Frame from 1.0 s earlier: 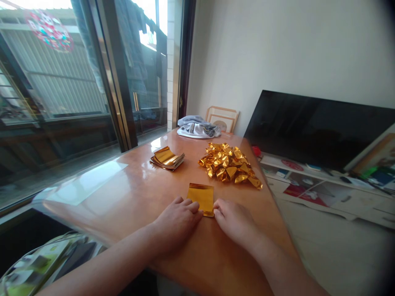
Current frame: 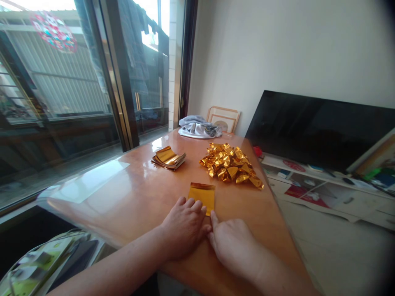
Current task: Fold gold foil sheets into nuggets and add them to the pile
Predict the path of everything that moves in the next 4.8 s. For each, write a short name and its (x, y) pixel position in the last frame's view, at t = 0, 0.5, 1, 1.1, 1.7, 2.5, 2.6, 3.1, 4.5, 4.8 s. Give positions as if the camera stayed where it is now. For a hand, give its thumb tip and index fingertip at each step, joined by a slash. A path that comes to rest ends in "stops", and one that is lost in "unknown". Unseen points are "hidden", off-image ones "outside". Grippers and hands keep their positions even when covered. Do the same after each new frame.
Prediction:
gold foil sheet with white back: (202, 198) (201, 200) (201, 200) (201, 199) (199, 200) (208, 198) (208, 198) (204, 194) (195, 204) (195, 204)
left hand: (212, 228)/(208, 216) (203, 239)/(202, 212) (195, 240)/(196, 211) (193, 240)/(195, 212) (188, 225)/(189, 210) (199, 202)/(193, 207) (201, 201)/(193, 207) (188, 197)/(189, 199) (191, 216)/(194, 219) (190, 214)/(192, 218)
right hand: (212, 231)/(212, 214) (211, 233)/(213, 213) (210, 234)/(213, 214) (210, 233)/(213, 214) (209, 227)/(211, 215) (207, 227)/(208, 223) (207, 227)/(207, 222) (207, 217)/(207, 217) (207, 219)/(205, 218) (207, 212)/(207, 218)

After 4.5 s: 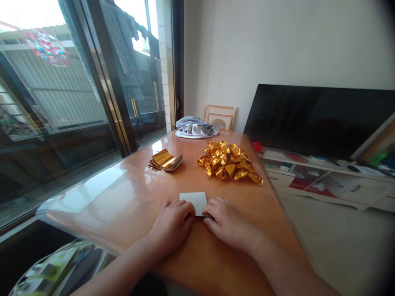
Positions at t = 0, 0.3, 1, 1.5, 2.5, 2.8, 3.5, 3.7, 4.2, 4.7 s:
left hand: (190, 217)/(193, 220) (189, 216)/(192, 219) (183, 213)/(185, 216) (183, 214)/(184, 215) (196, 222)/(199, 223) (195, 225)/(197, 224) (198, 235)/(200, 223) (194, 243)/(200, 224) (189, 229)/(194, 223) (191, 220)/(187, 223)
right hand: (207, 220)/(205, 218) (206, 212)/(206, 218) (207, 210)/(210, 213) (207, 211)/(211, 214) (208, 212)/(211, 214) (212, 210)/(213, 212) (203, 229)/(205, 211) (205, 228)/(204, 211) (208, 218)/(203, 215) (209, 216)/(203, 216)

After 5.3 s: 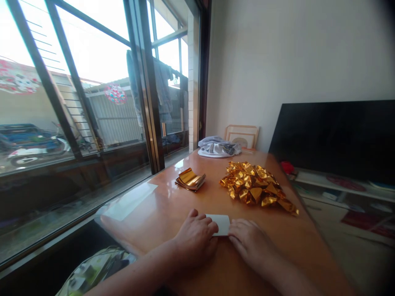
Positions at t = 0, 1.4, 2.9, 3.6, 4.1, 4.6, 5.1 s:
gold foil sheet with white back: (218, 225) (221, 220) (226, 220) (222, 218) (223, 224) (220, 237) (221, 246)
left hand: (216, 241)/(215, 239) (218, 228)/(214, 234) (208, 218)/(207, 223) (222, 221)/(214, 230) (218, 220)/(218, 224) (218, 216)/(217, 215) (218, 218)/(214, 229)
right hand: (233, 236)/(229, 240) (231, 231)/(229, 227) (236, 230)/(238, 237) (228, 232)/(230, 238) (236, 221)/(234, 209) (233, 231)/(231, 220) (234, 243)/(230, 235)

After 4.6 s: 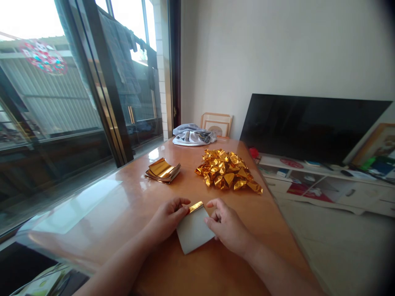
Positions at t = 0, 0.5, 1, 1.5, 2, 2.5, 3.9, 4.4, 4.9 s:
gold foil sheet with white back: (195, 229) (196, 236) (195, 237) (196, 236) (196, 233) (193, 227) (193, 223) stops
left hand: (192, 208)/(192, 206) (193, 210)/(189, 221) (189, 205)/(185, 216) (189, 230)/(194, 231) (196, 252)/(193, 229) (198, 240)/(192, 234) (185, 224)/(189, 227) (185, 225)/(188, 228) (180, 224)/(185, 222)
right hand: (207, 220)/(206, 209) (209, 230)/(205, 224) (207, 229)/(200, 221) (206, 231)/(199, 223) (218, 249)/(207, 234) (210, 227)/(208, 232) (197, 249)/(195, 231) stops

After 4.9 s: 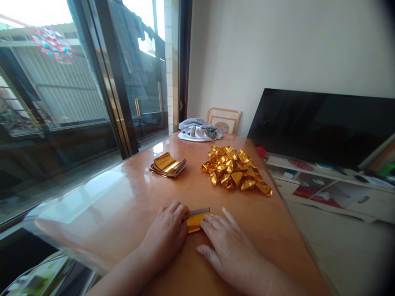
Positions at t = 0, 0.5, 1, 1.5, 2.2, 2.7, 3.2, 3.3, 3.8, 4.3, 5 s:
left hand: (184, 221)/(190, 220) (186, 234)/(193, 236) (192, 239)/(193, 238) (190, 241)/(192, 237) (192, 235)/(190, 238) (185, 228)/(186, 234) (198, 220)/(189, 226) (202, 222)/(191, 224) (194, 229)/(189, 223) (182, 233)/(190, 225) (180, 231)/(189, 227)
right hand: (200, 248)/(200, 228) (200, 248)/(199, 227) (201, 249)/(200, 225) (201, 250)/(199, 226) (203, 237)/(200, 228) (204, 239)/(201, 228) (198, 271)/(203, 222) (197, 273)/(203, 222) (198, 275)/(203, 223) (202, 269)/(203, 223) (213, 232)/(213, 211)

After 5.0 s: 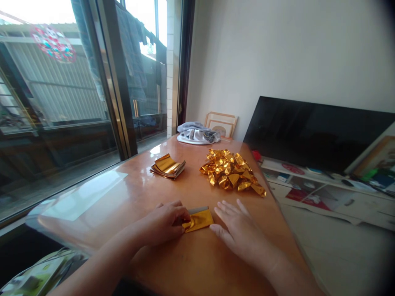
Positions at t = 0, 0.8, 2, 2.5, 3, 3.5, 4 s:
gold foil sheet with white back: (197, 220) (194, 220) (196, 219) (192, 220) stops
left hand: (181, 228)/(190, 225) (181, 223)/(189, 225) (188, 232)/(190, 225) (188, 230)/(191, 224) (178, 225)/(188, 217) (182, 220)/(189, 213) (182, 218)/(186, 213)
right hand: (212, 229)/(212, 210) (202, 229)/(195, 227) (203, 242)/(194, 227) (198, 232)/(196, 228) (198, 223)/(194, 227) (200, 220)/(198, 219) (200, 220)/(198, 220)

